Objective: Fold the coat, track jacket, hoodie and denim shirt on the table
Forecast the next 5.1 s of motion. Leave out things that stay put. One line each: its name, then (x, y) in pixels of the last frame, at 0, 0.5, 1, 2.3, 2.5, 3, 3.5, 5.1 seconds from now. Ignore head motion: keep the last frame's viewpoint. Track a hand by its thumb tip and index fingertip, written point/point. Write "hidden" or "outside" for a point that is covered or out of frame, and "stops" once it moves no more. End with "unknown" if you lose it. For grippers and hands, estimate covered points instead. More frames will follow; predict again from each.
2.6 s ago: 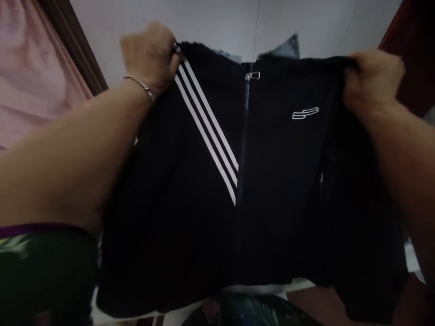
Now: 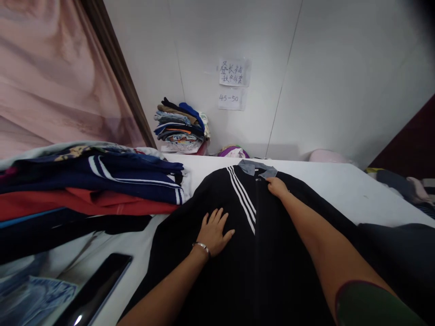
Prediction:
black track jacket with white stripes and gray collar: (257, 254) (261, 253) hidden (257, 261) (257, 261) (257, 263) (257, 264) hidden
left hand: (232, 230)/(228, 214) (233, 230)/(229, 214) (233, 231)/(229, 215) (234, 227)/(228, 211) (229, 229)/(225, 214) (201, 255)/(200, 235) (200, 257)/(200, 237) unknown
right hand: (270, 184)/(264, 180) (254, 174)/(254, 170) unknown

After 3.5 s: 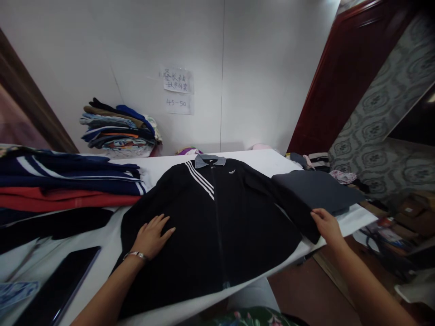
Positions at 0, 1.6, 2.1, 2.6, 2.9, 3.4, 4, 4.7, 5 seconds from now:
black track jacket with white stripes and gray collar: (217, 220) hidden (232, 214) (219, 219) (214, 221) stops
right hand: (311, 211)/(311, 212) (294, 222)/(293, 212) (295, 223)/(291, 216) (258, 204)/(253, 195) (259, 197)/(259, 190) (248, 184)/(248, 180) (238, 167)/(238, 165) (236, 176)/(234, 172) (264, 188)/(262, 179)

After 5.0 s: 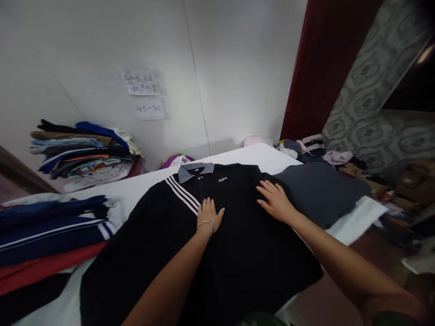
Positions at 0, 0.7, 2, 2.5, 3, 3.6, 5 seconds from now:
black track jacket with white stripes and gray collar: (209, 240) (210, 242) (209, 251) (207, 251) (205, 251) (205, 247) (203, 258)
left hand: (223, 208)/(212, 200) (235, 204)/(234, 201) unknown
right hand: (259, 200)/(255, 189) (285, 194)/(283, 186) (261, 267)/(245, 242) (234, 269)/(222, 256) (234, 265)/(226, 244) (225, 273)/(217, 247) (218, 220)/(220, 205)

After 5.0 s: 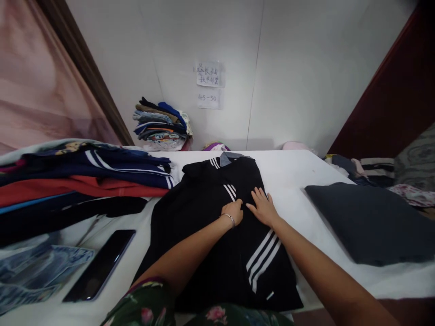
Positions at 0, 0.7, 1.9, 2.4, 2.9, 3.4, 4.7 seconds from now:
black track jacket with white stripes and gray collar: (231, 228) hidden (228, 224) (229, 225) (230, 225) hidden (227, 220)
right hand: (248, 204)/(252, 193) (246, 210)/(248, 199) (255, 214)/(248, 200) (257, 184)/(254, 184) (256, 169)/(256, 170) unknown

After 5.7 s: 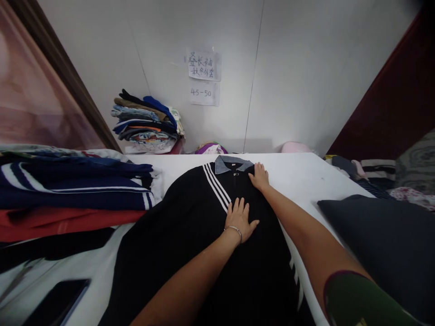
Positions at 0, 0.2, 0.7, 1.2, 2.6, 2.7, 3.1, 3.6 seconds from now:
left hand: (258, 220)/(248, 204) (258, 220)/(248, 204) (258, 220)/(248, 204) (258, 218)/(248, 203) (258, 293)/(255, 259) (256, 291)/(252, 258) (248, 279)/(242, 247) unknown
right hand: (250, 174)/(254, 164) (241, 179)/(245, 171) (245, 192)/(247, 183) (264, 242)/(262, 223) outside/(247, 300) outside/(249, 302) (260, 293)/(258, 259) (249, 234)/(252, 215)

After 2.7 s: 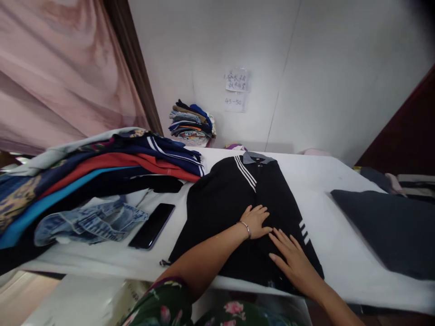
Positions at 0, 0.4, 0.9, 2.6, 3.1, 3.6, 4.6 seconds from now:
left hand: (272, 230)/(271, 214) (267, 223)/(263, 207) unknown
right hand: (271, 256)/(267, 235) (275, 231)/(275, 216) (269, 200)/(272, 190) (266, 199)/(269, 191) (266, 199)/(269, 191) (265, 194)/(265, 186) (278, 120)/(274, 123)

